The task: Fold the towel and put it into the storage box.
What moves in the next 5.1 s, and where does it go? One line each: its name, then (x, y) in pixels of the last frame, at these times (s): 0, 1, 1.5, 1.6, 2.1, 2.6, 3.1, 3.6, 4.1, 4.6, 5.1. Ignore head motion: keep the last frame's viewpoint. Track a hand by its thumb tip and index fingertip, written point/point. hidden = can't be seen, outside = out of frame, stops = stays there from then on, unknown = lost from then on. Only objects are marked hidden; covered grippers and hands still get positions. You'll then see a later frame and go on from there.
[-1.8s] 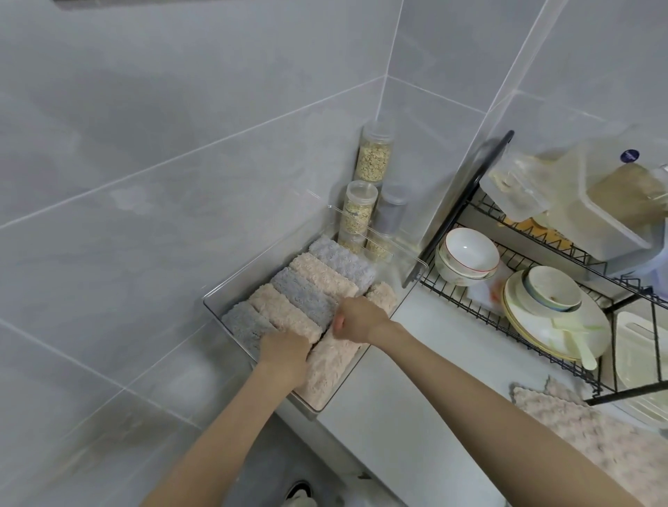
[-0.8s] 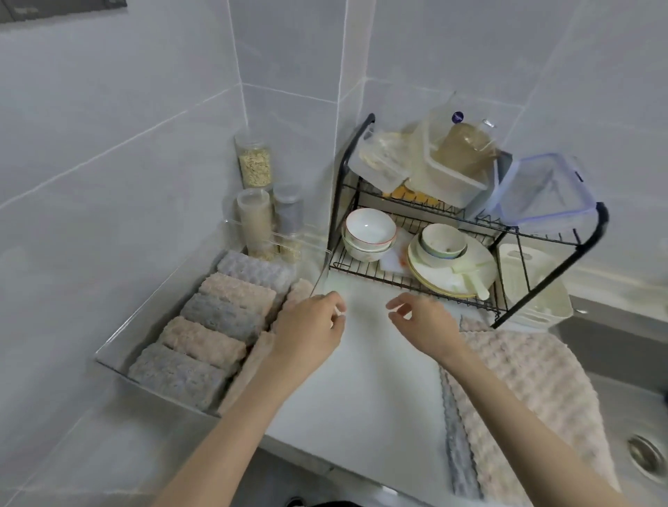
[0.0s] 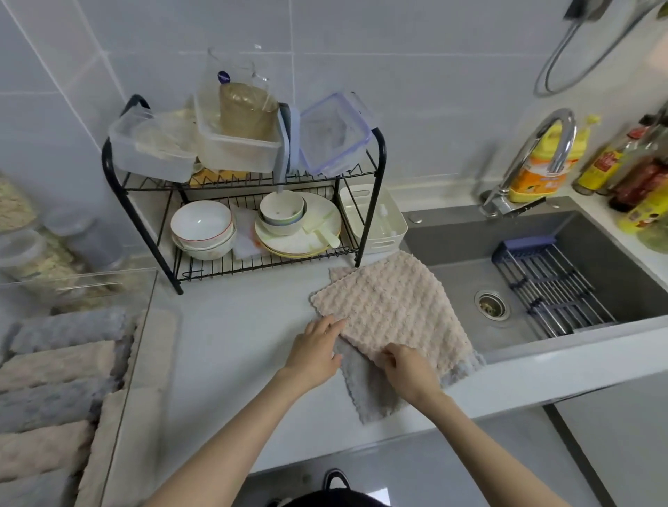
pink textured towel: (395, 312) (293, 273) (250, 291) (253, 317) (268, 394) (263, 384) (258, 380) (259, 380) (257, 382) (273, 376) (263, 376)
left hand: (341, 349)/(345, 314) (217, 215)/(220, 213) (187, 285)/(189, 281) (193, 314)/(195, 312) (201, 399)/(205, 400) (184, 379)/(184, 384) (192, 384)/(183, 368) (256, 385)/(243, 365) (226, 395)/(204, 374) (228, 386)/(213, 367) (217, 393)/(234, 376)
right hand: (384, 353)/(387, 365) (357, 213)/(341, 215) (321, 267)/(321, 270) (318, 296)/(319, 299) (310, 356)/(315, 358) (308, 327)/(311, 332) (306, 324)/(307, 313) (260, 382)/(255, 356) (295, 355)/(290, 326) (321, 335)/(335, 320) (300, 303)/(301, 305)

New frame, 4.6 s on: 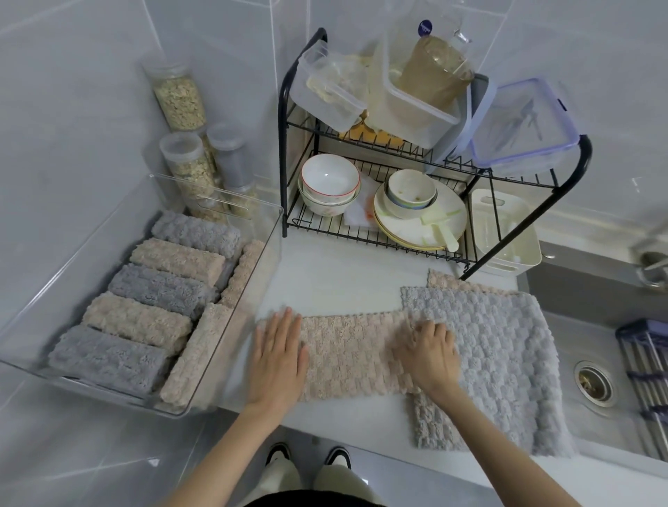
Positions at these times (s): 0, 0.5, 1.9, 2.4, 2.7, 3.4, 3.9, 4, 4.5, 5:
pink textured towel: (350, 355) (342, 351) (345, 325) (345, 324) (344, 323) (344, 320) (343, 320) (343, 319) (346, 315) (344, 321)
left hand: (303, 344)/(294, 319) (292, 345)/(309, 336) (320, 399)/(324, 387) (320, 363)/(298, 381) (317, 355)/(293, 377) (317, 352)/(292, 375) (309, 368)/(327, 363) (306, 374)/(327, 362) (316, 354)/(312, 358) (316, 342)/(293, 364)
right hand: (405, 335)/(422, 326) (397, 296)/(396, 297) (385, 379)/(375, 372) (378, 370)/(386, 384) (374, 352)/(381, 365) (344, 385)/(335, 352) (377, 378)/(364, 348) (378, 378)/(366, 351) (384, 352)/(381, 354) (383, 340)/(386, 348)

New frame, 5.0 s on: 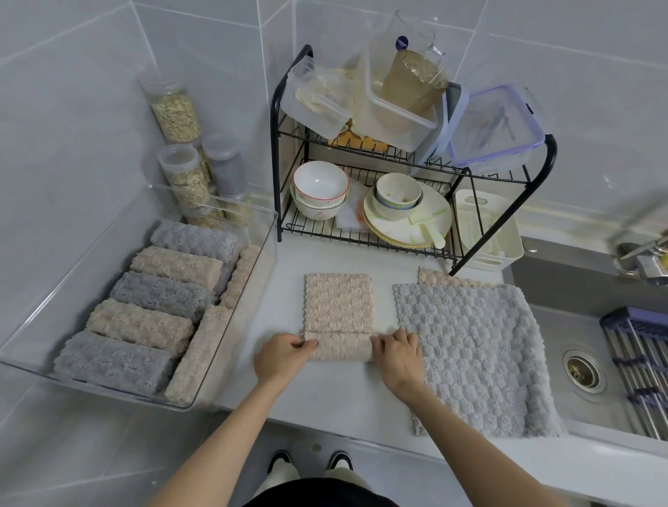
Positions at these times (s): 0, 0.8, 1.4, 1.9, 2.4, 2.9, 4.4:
pink textured towel: (339, 318) (338, 316) (338, 315) (340, 330) stops
left hand: (313, 339)/(292, 361) (313, 336)/(298, 360) (310, 375)/(324, 342) (313, 347)/(305, 357) (309, 335)/(304, 347) (309, 333)/(300, 349) (319, 322)/(302, 326)
right hand: (377, 334)/(381, 343) (354, 378)/(353, 342) (372, 362)/(355, 340) (374, 346)/(371, 350) (375, 339)/(383, 333) (361, 361)/(349, 338) (371, 316)/(377, 332)

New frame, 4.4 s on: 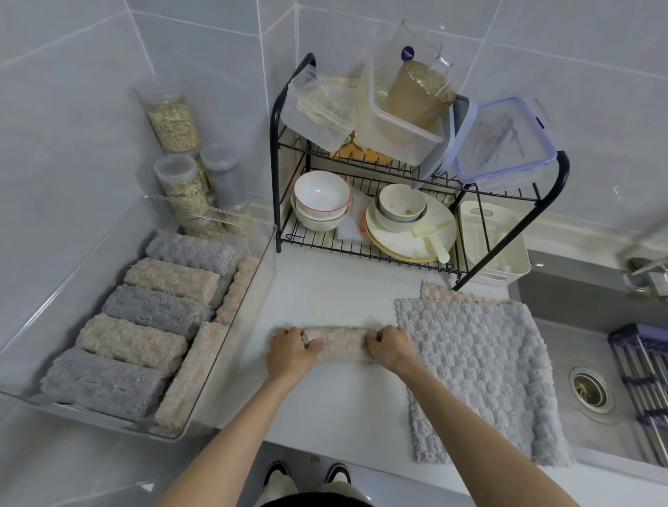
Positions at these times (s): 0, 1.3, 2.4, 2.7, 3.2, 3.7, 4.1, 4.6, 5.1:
pink textured towel: (341, 344) (246, 277) (257, 303) (253, 292) (237, 286) stops
grey textured towel: (481, 376) (481, 376) (481, 376) (481, 376) (481, 376) (481, 376) (464, 372) (414, 365) (415, 367)
pink textured towel: (446, 293) (446, 293) (446, 293) (446, 293) (446, 293) (446, 293) (447, 292) (470, 301) (470, 301)
left hand: (318, 338)/(301, 342) (212, 300)/(203, 307) (220, 292)/(219, 296) (209, 289)/(214, 277) (278, 252)/(287, 239) (423, 354)/(428, 345) (423, 376)/(428, 364) (353, 326)/(352, 317) (355, 333)/(346, 332)
right hand: (372, 332)/(378, 349) (233, 235)/(227, 230) (254, 277)/(248, 268) (246, 249)/(236, 245) (350, 255)/(342, 254) (470, 388)/(466, 385) (461, 409)/(456, 386) (454, 367)/(444, 356) (489, 376)/(496, 371)

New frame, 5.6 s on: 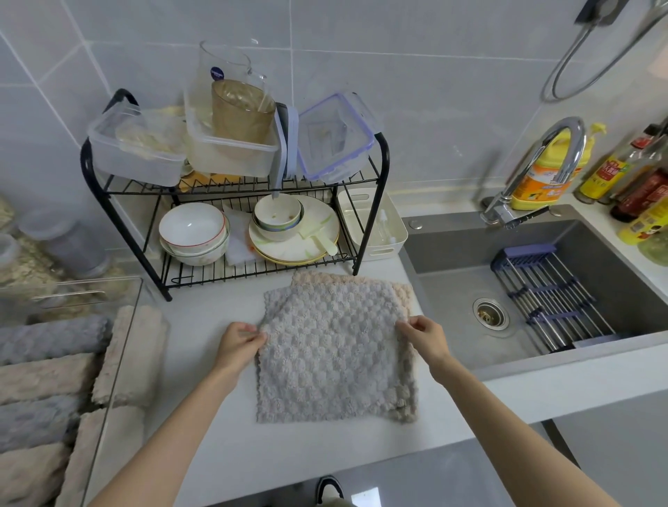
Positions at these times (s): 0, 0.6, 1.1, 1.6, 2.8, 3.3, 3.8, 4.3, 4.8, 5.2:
grey textured towel: (334, 350) (313, 313) (291, 381) (285, 387) (285, 380) (289, 376) (290, 375) (296, 375) (291, 379) (252, 376)
left hand: (266, 335)/(259, 332) (217, 301)/(222, 297) (203, 356)/(202, 361) (222, 395)/(207, 403) (216, 387)/(208, 367) (279, 367)/(273, 354) (250, 371)/(230, 350) (241, 358)/(236, 338) (229, 372)/(224, 366) (221, 428)/(207, 435)
right hand: (399, 324)/(407, 332) (406, 288)/(402, 294) (362, 335)/(363, 331) (357, 357)/(366, 363) (361, 351)/(358, 343) (286, 371)/(284, 344) (329, 352)/(334, 321) (357, 342)/(367, 327) (349, 332)/(354, 325) (262, 292)/(253, 285)

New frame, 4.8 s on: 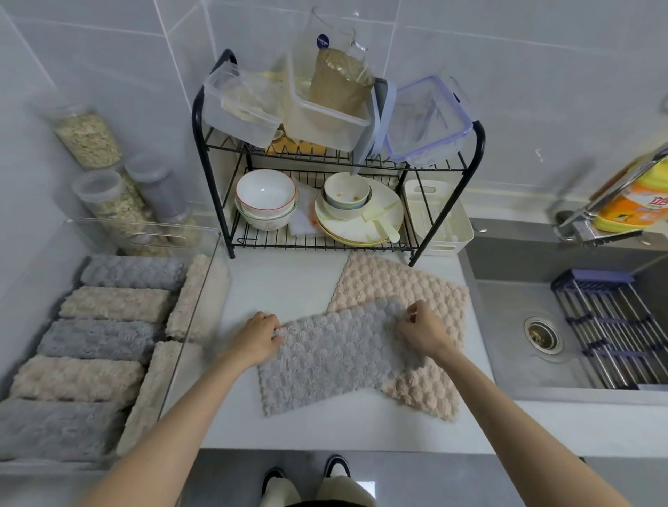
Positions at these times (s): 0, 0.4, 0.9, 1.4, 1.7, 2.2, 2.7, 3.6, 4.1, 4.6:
grey textured towel: (338, 353) (307, 342) (290, 348) (296, 347) (296, 347) (294, 349) (294, 343) (294, 338) stops
pink textured towel: (412, 296) (412, 296) (412, 296) (408, 327) (415, 331) stops
left hand: (280, 335)/(275, 328) (269, 383)/(257, 386) (268, 387)/(257, 398) (256, 406)/(288, 376) (268, 398)/(289, 370) (263, 445)/(280, 415) (256, 452)/(274, 411) (256, 377)/(246, 403) (258, 372)/(246, 400) (257, 368)/(252, 389)
right hand: (401, 320)/(407, 315) (326, 264)/(318, 256) (293, 285)/(282, 280) (350, 362)/(345, 331) (374, 357)/(368, 330) (339, 442)/(322, 416) (337, 398)/(327, 394) (331, 361)/(339, 359) (303, 384)/(285, 371) (328, 399)/(308, 375)

